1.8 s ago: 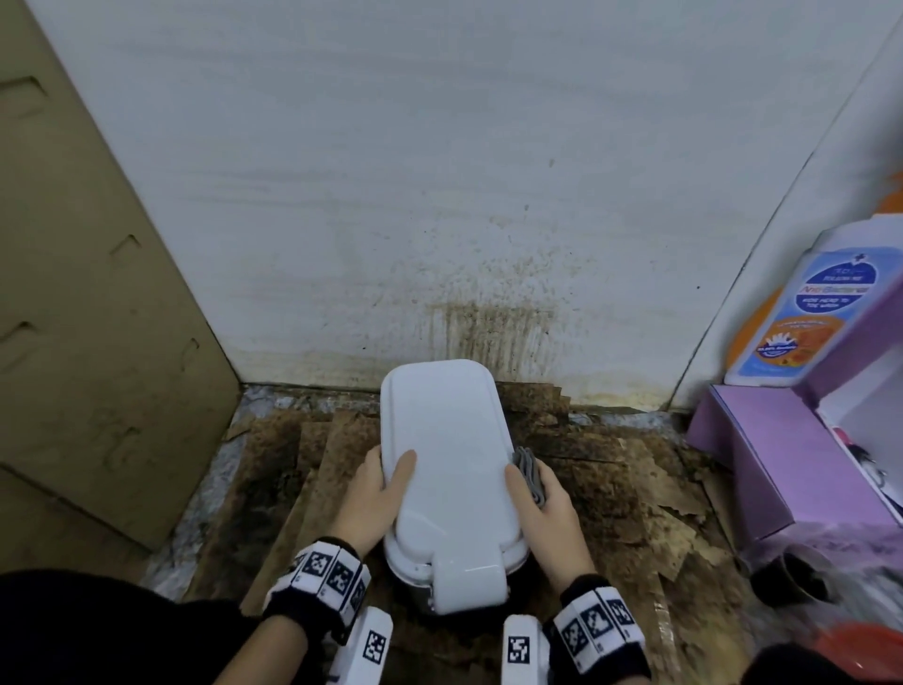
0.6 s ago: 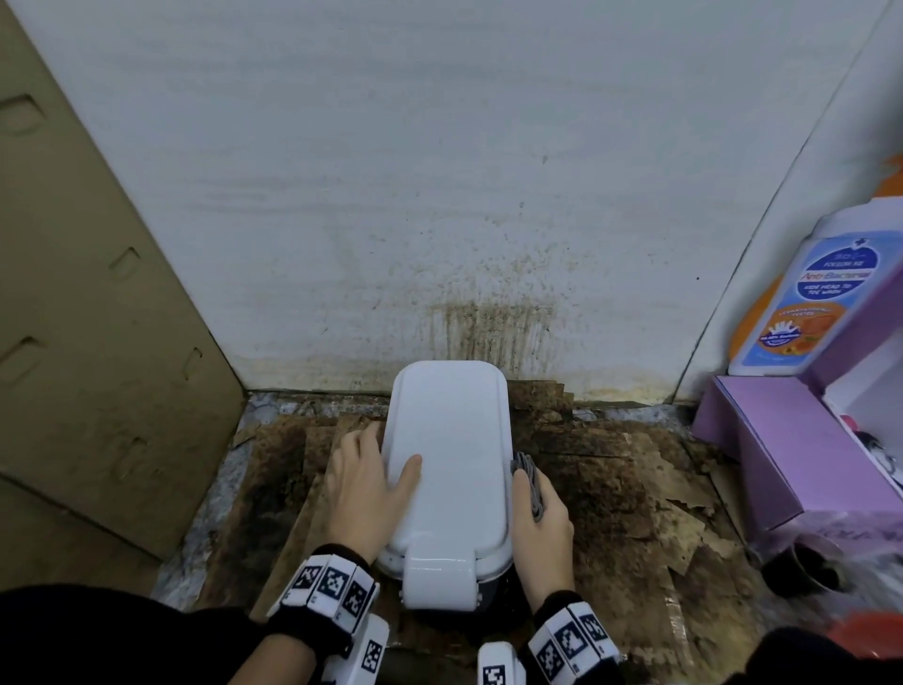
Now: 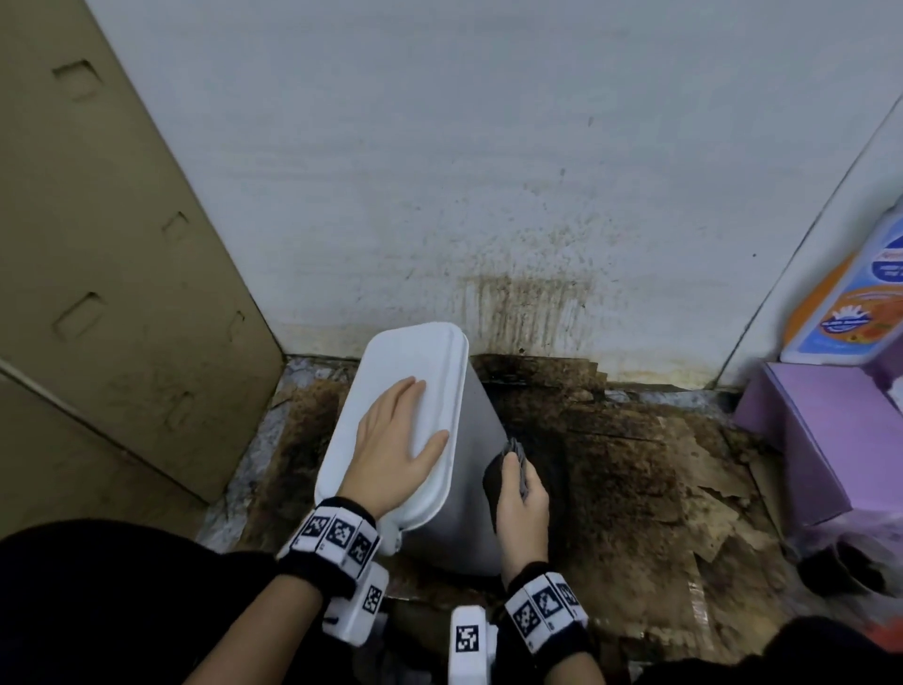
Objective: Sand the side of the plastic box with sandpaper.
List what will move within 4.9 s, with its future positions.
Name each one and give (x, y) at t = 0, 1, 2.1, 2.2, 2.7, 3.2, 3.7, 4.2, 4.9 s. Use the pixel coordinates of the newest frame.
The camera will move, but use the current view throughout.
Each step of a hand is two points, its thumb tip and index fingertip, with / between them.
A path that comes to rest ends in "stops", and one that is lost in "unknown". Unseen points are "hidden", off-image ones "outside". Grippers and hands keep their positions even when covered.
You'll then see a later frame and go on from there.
white lidded plastic box: (420, 445) (403, 439) (400, 433) (399, 432) (401, 433) (400, 429) (398, 423) stops
folded gray sandpaper: (518, 466) (482, 508) (488, 505) (474, 494) (443, 451) (465, 459) (441, 419) (465, 430) (490, 445)
left hand: (444, 426)/(423, 377) (387, 421)/(376, 379) (388, 422)/(378, 378) (387, 422)/(376, 379) (388, 423)/(378, 379) (385, 421)/(379, 378) stops
right hand: (509, 453)/(506, 442) (482, 513)/(492, 498) (497, 514)/(493, 505) (477, 499)/(483, 486) (451, 463)/(458, 432) (465, 462)/(479, 444) (446, 428)/(455, 399) (463, 432)/(477, 417) (487, 439)/(500, 428)

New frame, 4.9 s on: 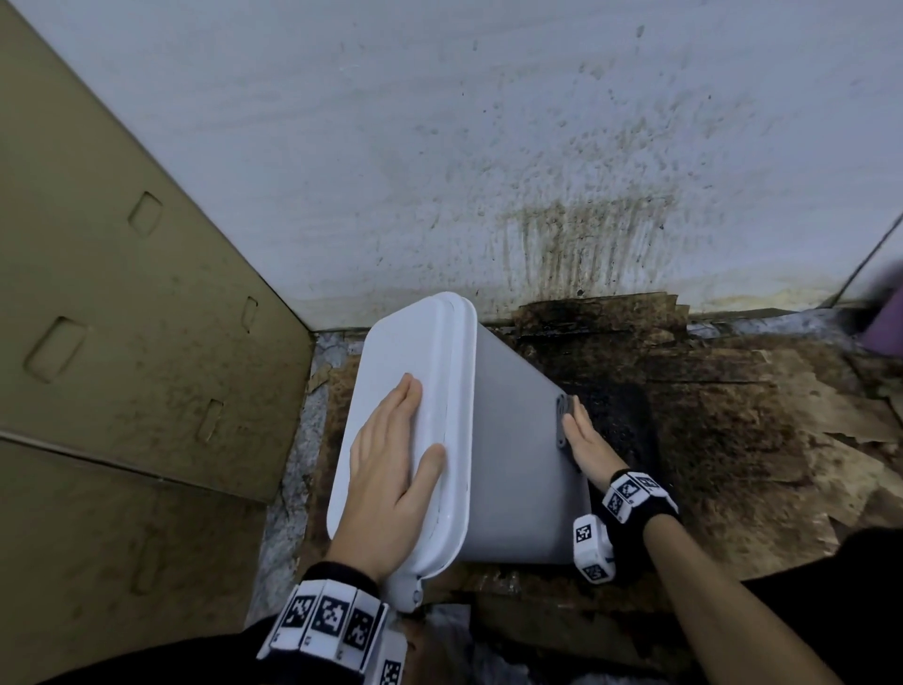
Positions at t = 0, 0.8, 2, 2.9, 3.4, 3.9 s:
white lidded plastic box: (454, 441) (452, 436) (462, 441) (478, 447) (482, 445) (473, 448)
folded gray sandpaper: (563, 419) (539, 386) (566, 444) (575, 491) (511, 479) (572, 507)
left hand: (436, 444)/(417, 380) (435, 442)/(416, 380) (440, 445)/(421, 381) (462, 446)/(442, 379) (469, 445)/(447, 380) (454, 446)/(434, 380)
right hand: (560, 414)/(571, 396) (541, 382)/(544, 356) (566, 442)/(573, 420) (579, 501)/(576, 470) (522, 498)/(524, 445) (581, 521)/(574, 491)

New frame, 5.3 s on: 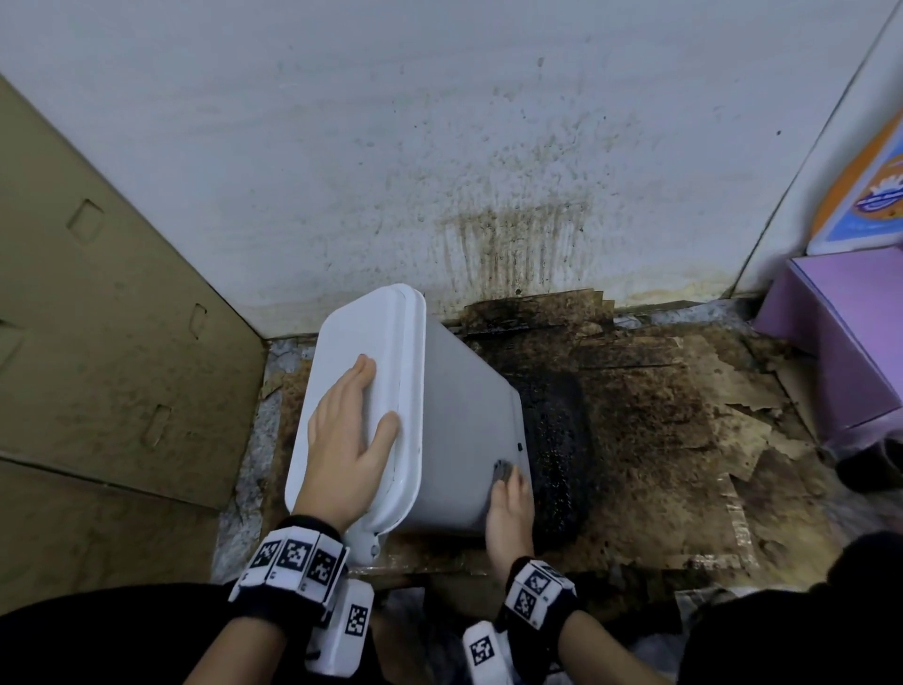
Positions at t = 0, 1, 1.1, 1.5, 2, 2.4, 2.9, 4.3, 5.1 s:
white lidded plastic box: (408, 418) (405, 428) (402, 427) (402, 423) (405, 424) (400, 426) (402, 425) (472, 429) (493, 424)
folded gray sandpaper: (502, 475) (409, 422) (407, 398) (417, 370) (412, 448) (476, 474) (494, 470) (551, 386) (573, 407)
left hand: (390, 413)/(371, 360) (378, 404)/(377, 359) (376, 404)/(376, 359) (379, 404)/(382, 359) (372, 407)/(374, 363) (364, 409)/(366, 365) (374, 406)/(376, 362) (469, 396)/(477, 357) (456, 408)/(434, 385)
right hand: (499, 477)/(511, 462) (417, 440)/(431, 391) (414, 412)/(428, 370) (420, 386)/(438, 349) (422, 467)/(435, 418) (483, 489)/(490, 454) (494, 477)/(503, 455) (544, 392)/(548, 358) (566, 413)/(580, 381)

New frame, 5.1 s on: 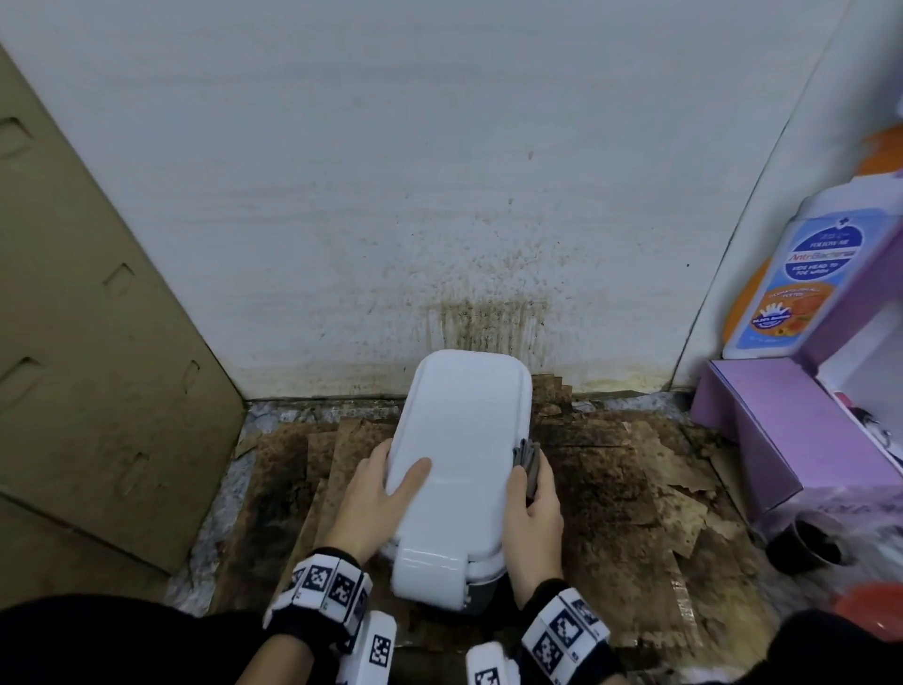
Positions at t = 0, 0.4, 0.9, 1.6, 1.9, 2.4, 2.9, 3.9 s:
white lidded plastic box: (460, 475) (454, 479) (449, 481) (458, 476) (456, 480) (449, 477) (457, 473) (392, 474)
folded gray sandpaper: (526, 463) (512, 473) (548, 393) (578, 408) (581, 450) (566, 417) (582, 450) (495, 440)
left hand: (430, 457)/(412, 440) (418, 451)/(413, 435) (394, 493)/(371, 513) (382, 464)/(371, 458) (363, 440)/(353, 433) (350, 469)/(328, 502) (351, 436)/(345, 451) (452, 420)/(432, 385)
right hand: (520, 467)/(533, 442) (503, 474)/(538, 461) (539, 386)/(556, 382) (576, 411)/(577, 399) (576, 452)/(584, 437) (562, 417)/(558, 406) (581, 451)/(570, 440) (493, 433)/(481, 413)

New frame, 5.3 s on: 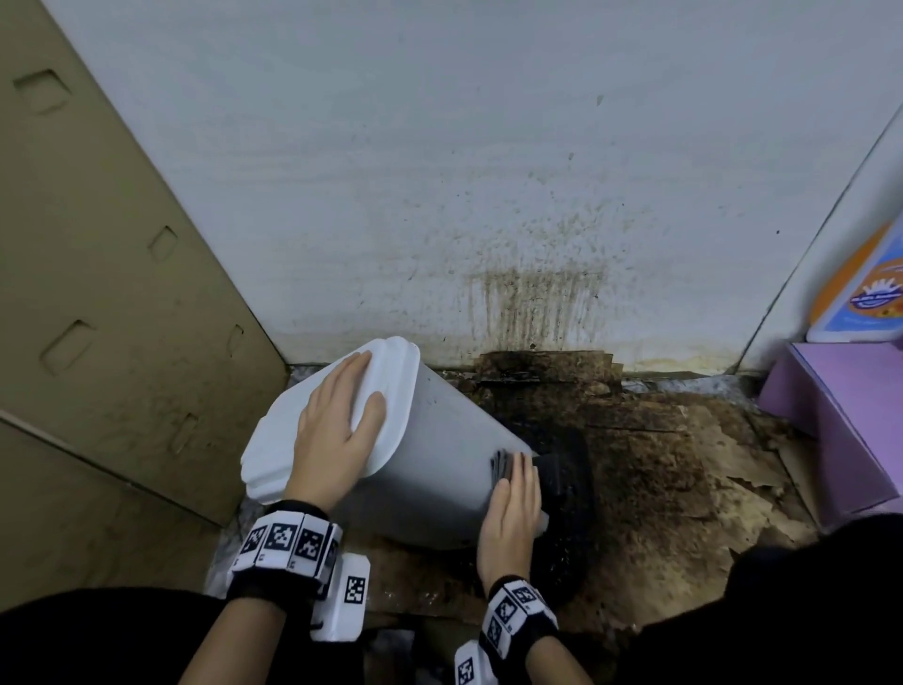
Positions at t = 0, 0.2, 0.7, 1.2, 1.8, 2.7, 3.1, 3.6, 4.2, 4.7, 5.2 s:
folded gray sandpaper: (502, 468) (474, 445) (501, 457) (451, 392) (513, 426) (501, 418) (444, 388) (498, 441) (462, 469) (504, 482) (499, 454)
left hand: (374, 394)/(366, 354) (370, 395)/(364, 354) (387, 405)/(379, 361) (408, 410)/(396, 363) (421, 416)/(409, 367) (409, 416)/(400, 367) (398, 408)/(389, 362) (387, 399)/(380, 357) (383, 399)/(376, 356) (379, 395)/(371, 354) (368, 400)/(361, 357)
right hand: (507, 480)/(516, 453) (479, 457)/(491, 429) (505, 471)/(512, 440) (457, 405)/(462, 368) (516, 432)/(516, 410) (510, 419)/(502, 405) (448, 407)/(453, 368) (501, 455)/(513, 430) (471, 490)/(486, 444) (508, 495)/(524, 468) (508, 463)/(518, 440)

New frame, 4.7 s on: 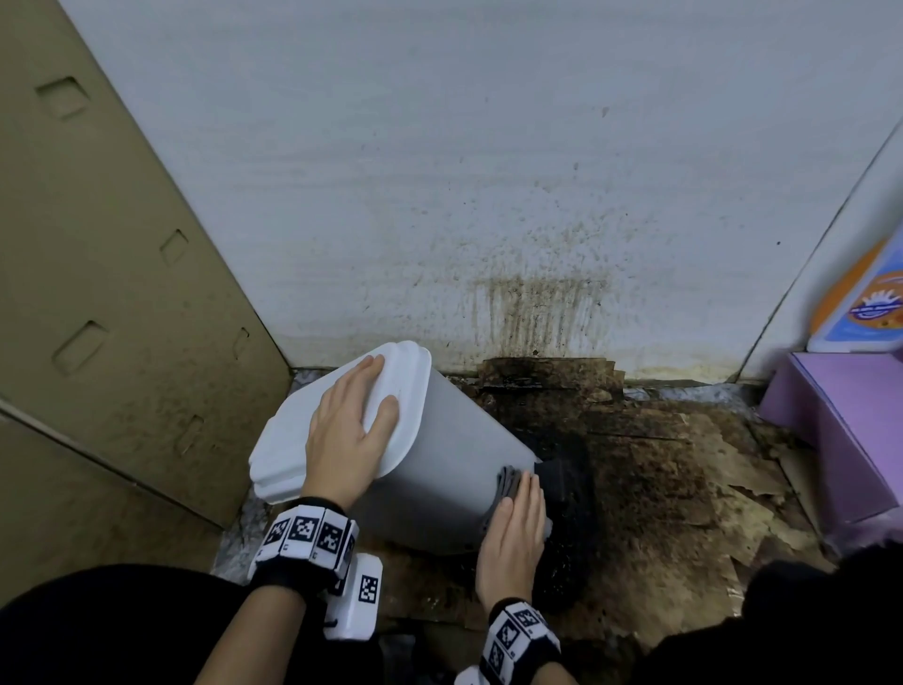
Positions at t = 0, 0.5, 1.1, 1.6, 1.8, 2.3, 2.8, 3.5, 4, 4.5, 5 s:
white lidded plastic box: (394, 451) (389, 451) (394, 452) (401, 452) (399, 451) (399, 451) (404, 452) (431, 456) (486, 467) (509, 464) (503, 466)
folded gray sandpaper: (508, 486) (503, 458) (450, 424) (486, 420) (453, 384) (511, 427) (460, 394) (509, 389) (600, 414) (645, 434) (615, 477)
left hand: (388, 397)/(380, 358) (377, 402)/(370, 361) (388, 404)/(380, 362) (404, 411)/(396, 366) (407, 412)/(397, 367) (406, 412)/(397, 368) (413, 413)/(403, 368) (471, 403)/(476, 375) (406, 429)/(349, 425) (436, 412)/(382, 397) (427, 396)/(382, 369)
right hand: (513, 499)/(528, 472) (512, 468)/(522, 445) (465, 439)/(472, 402) (491, 428)/(499, 402) (459, 394)/(461, 363) (518, 431)/(513, 423) (460, 404)/(464, 375) (520, 400)/(534, 365) (610, 417)/(616, 393) (658, 441)/(660, 418) (616, 488)/(642, 466)

